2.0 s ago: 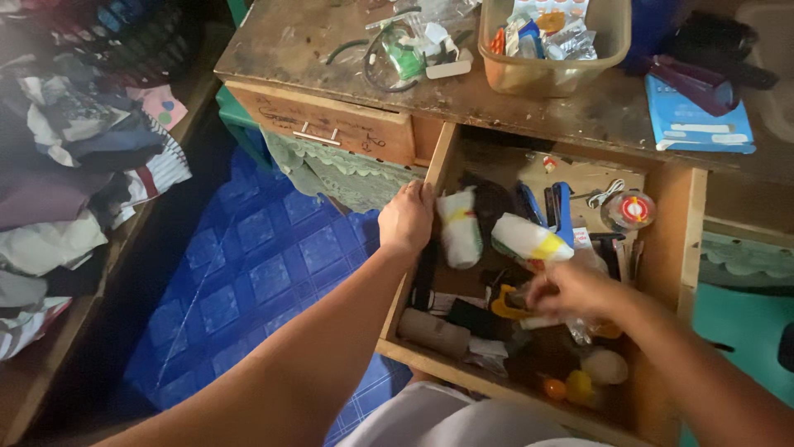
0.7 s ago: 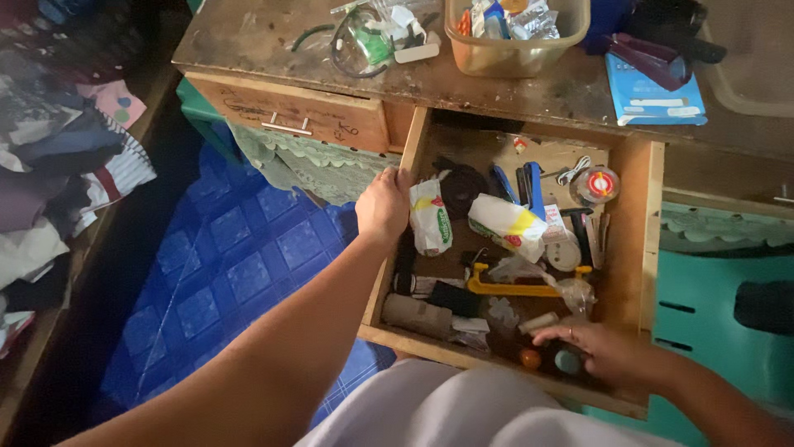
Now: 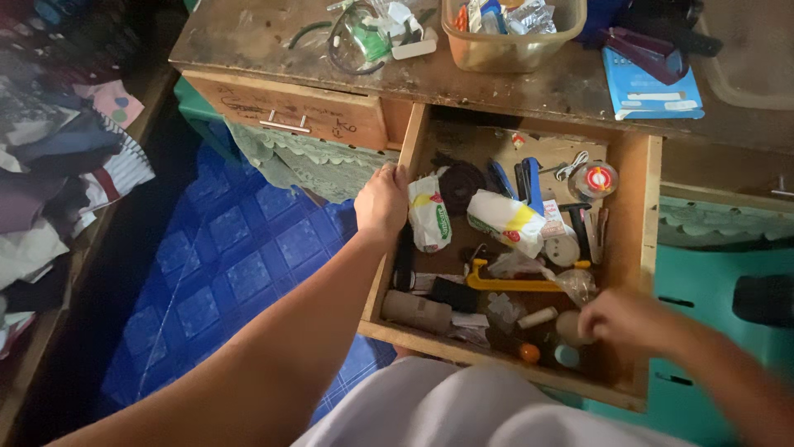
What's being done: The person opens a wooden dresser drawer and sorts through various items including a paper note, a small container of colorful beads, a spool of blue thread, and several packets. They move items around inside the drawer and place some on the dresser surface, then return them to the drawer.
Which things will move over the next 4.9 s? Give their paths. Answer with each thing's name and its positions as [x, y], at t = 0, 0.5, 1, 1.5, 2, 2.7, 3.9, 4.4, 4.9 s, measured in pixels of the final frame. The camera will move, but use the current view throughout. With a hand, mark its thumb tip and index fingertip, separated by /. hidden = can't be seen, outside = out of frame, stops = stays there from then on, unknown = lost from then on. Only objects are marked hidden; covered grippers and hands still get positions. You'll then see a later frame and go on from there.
yellow coping saw: [519, 284] [519, 284] [519, 284] [519, 284] [519, 284] hidden [545, 292] [519, 275] [517, 278]
small jar with white lid: [571, 327] [570, 327] [570, 327] [570, 328] [568, 324] [543, 296] [521, 315] [489, 313] [472, 305]
small bottle with teal cap: [566, 355] [565, 356] [543, 353] stops
small bottle with orange cap: [528, 353] [528, 353] [516, 352] [481, 334] [481, 334] [481, 334] hidden hidden hidden
crumpled clear plastic bag: [576, 286] [576, 286] [576, 286] [571, 268] [568, 259] [563, 252] stops
left hand: [402, 166]/[397, 176] [403, 168]/[399, 177] [401, 168]/[398, 177] [404, 168]/[399, 167] [414, 190]/[421, 167] [533, 310]/[533, 273] [523, 329]/[527, 303] [493, 317]/[481, 305] [476, 301]/[471, 294]
right hand: [597, 336]/[582, 331] [573, 355]/[553, 331] [563, 347]/[551, 330] [577, 314]/[575, 315] [569, 317]/[571, 308] [536, 289]/[534, 284] [532, 307]/[517, 301] [531, 312]/[528, 302] [594, 317]/[582, 300]

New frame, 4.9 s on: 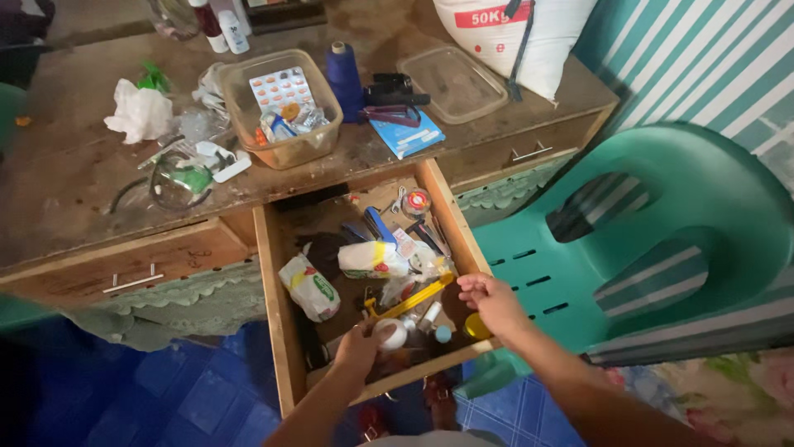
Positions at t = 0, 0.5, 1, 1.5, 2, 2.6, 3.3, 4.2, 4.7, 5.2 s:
yellow coping saw: [416, 298] [416, 298] [416, 298] [420, 298] [417, 298] [412, 300] [421, 271] stops
small jar with white lid: [390, 334] [404, 330] [412, 329] [411, 331] [411, 330] stops
left hand: [390, 328]/[386, 326] [402, 314]/[399, 319] [414, 323]/[404, 314] [415, 335]/[404, 316] [413, 335]/[398, 317] [404, 335]/[395, 324] [403, 321]/[395, 312] [399, 316]/[393, 314] [398, 300]/[391, 292] [345, 89]/[328, 72]
right hand: [473, 291]/[460, 285] [471, 299]/[461, 294] [484, 269]/[469, 263] [474, 272]/[461, 270] [453, 311]/[440, 300] [452, 288]/[446, 275] [442, 288]/[445, 285] [438, 292]/[441, 289] [443, 289]/[446, 291] [438, 278]/[445, 277]

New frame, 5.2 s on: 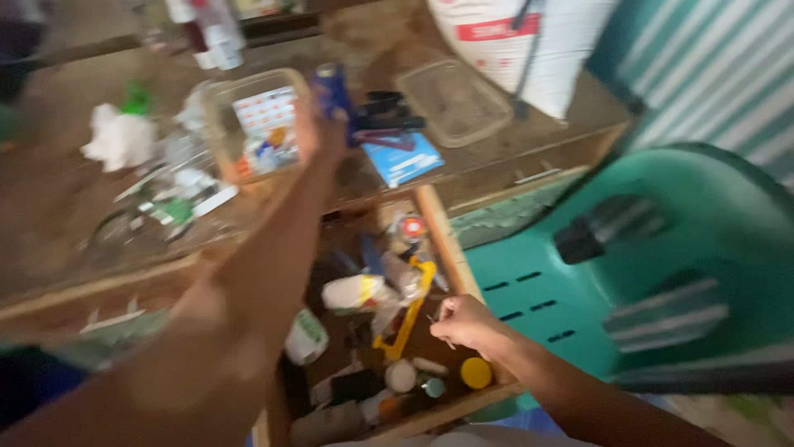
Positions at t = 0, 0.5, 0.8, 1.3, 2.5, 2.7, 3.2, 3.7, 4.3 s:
blue thread spool: [334, 102] [349, 98] [339, 81] [416, 280] [383, 371] [330, 345] [289, 334] [294, 347] [304, 333]
long sewing needle: [440, 330] [475, 287] hidden hidden hidden hidden [396, 283] hidden hidden
left hand: [340, 116]/[321, 97] [359, 97]/[323, 69] [340, 74]/[319, 48] [372, 221]/[419, 228] [370, 315]/[424, 303] [306, 284]/[382, 278] [269, 275]/[336, 269] [277, 286]/[339, 274] [291, 278]/[348, 269]
right hand: [438, 332]/[446, 331] [478, 279]/[472, 280] [473, 239]/[464, 243] [453, 226]/[440, 230] [422, 218]/[408, 213] [424, 226]/[419, 232] [398, 261]/[399, 271] [406, 307]/[412, 312] [460, 268]/[460, 269]

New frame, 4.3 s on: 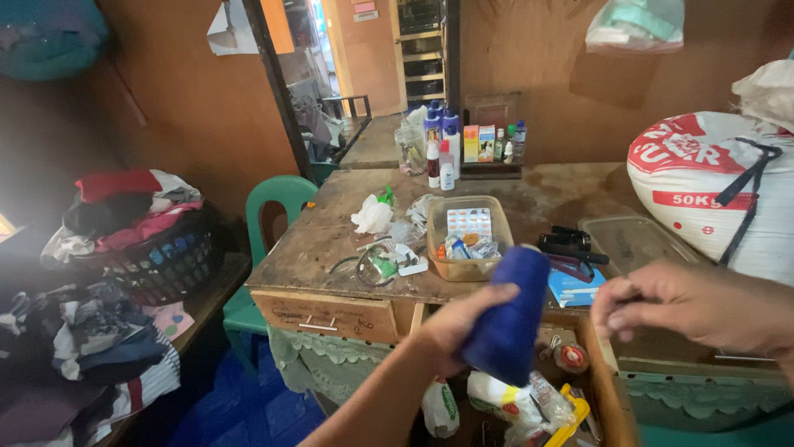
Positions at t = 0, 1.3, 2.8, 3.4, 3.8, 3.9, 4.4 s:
blue thread spool: [509, 314] [560, 326] [558, 334] [589, 349] [587, 352] [594, 362] [562, 383]
long sewing needle: hidden [561, 293] [582, 321] [612, 323] [606, 326] [611, 331] [560, 373]
left hand: [505, 286]/[529, 306] [533, 298]/[578, 306] [563, 340]/[561, 322] [588, 351]/[589, 335] [579, 355]/[587, 345] [577, 362]/[592, 356] [541, 389]/[578, 415]
right hand: [617, 323]/[617, 328] [573, 264]/[567, 268] [582, 309]/[585, 312] [643, 335]/[643, 342] [647, 377]/[627, 367] [658, 375]/[634, 366] [567, 425]/[539, 427]

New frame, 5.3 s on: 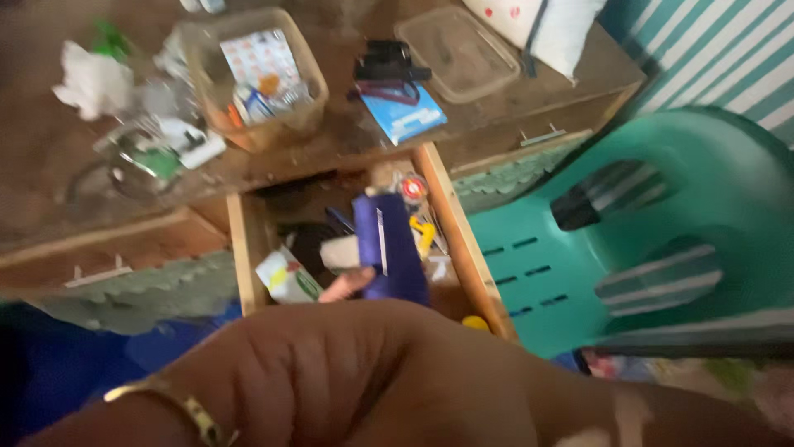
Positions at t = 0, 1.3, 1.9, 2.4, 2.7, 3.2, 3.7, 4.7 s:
blue thread spool: [390, 248] [378, 313] [391, 259] [387, 266] [392, 278] [381, 281] [359, 288] [373, 288]
long sewing needle: [381, 240] hidden [397, 228] [391, 253] [399, 265] [390, 269] [365, 283] [385, 265]
left hand: [367, 274]/[382, 280] [365, 264]/[388, 255] [387, 265]/[399, 261] [397, 282]/[401, 277] [402, 301]/[398, 283] [397, 301]/[387, 277] [376, 310]/[359, 288] [399, 319]/[362, 283]
right hand: [369, 269]/[353, 270] [356, 230]/[310, 224] [385, 247]/[383, 230] [394, 254]/[390, 235] [400, 269]/[392, 239] [404, 264]/[393, 244] [370, 263]/[370, 262] [385, 275]/[396, 258]

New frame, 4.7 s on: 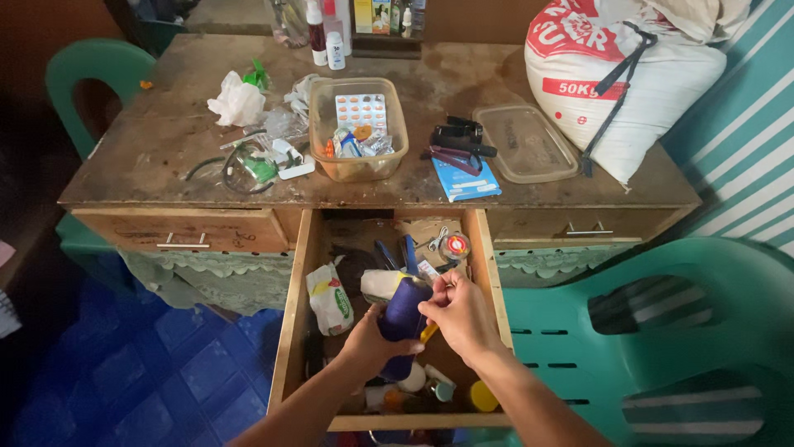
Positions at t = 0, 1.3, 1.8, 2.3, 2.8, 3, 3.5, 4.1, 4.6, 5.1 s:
blue thread spool: [401, 325] [468, 258] [423, 257] [423, 257] [423, 257] [423, 257] [428, 260] [413, 252] [403, 234] [417, 221]
yellow coping saw: [428, 332] [437, 333] [426, 326] [465, 287] [470, 295] stops
white and yellow rolls packet: [381, 284] [381, 284] [381, 284] [408, 289] [386, 292] [386, 292] [403, 331] [387, 347] stops
blue-handled pliers: [386, 255] [386, 255] [386, 255] [378, 253] [372, 253] [376, 246] [400, 290] [392, 321] [385, 323] [385, 320]
crumpled clear plastic bag: hidden [456, 301] [452, 296] [447, 290] [451, 281] [457, 274] [456, 323] stops
left hand: [423, 350]/[396, 312] [478, 244]/[475, 246] [375, 304]/[376, 309] [408, 293]/[404, 288] [383, 265]/[381, 264] [386, 256]/[388, 251] [394, 308]/[397, 296] [382, 326]/[384, 313] [377, 328]/[377, 316] [367, 294]/[366, 284]
right hand: [421, 307]/[434, 294] [444, 346]/[431, 317] [434, 317]/[431, 315] [454, 328]/[454, 323] [451, 316]/[448, 312] [457, 306]/[462, 287] [423, 287]/[451, 247] [407, 262]/[434, 255] [436, 245]/[416, 219] [403, 298]/[388, 281]

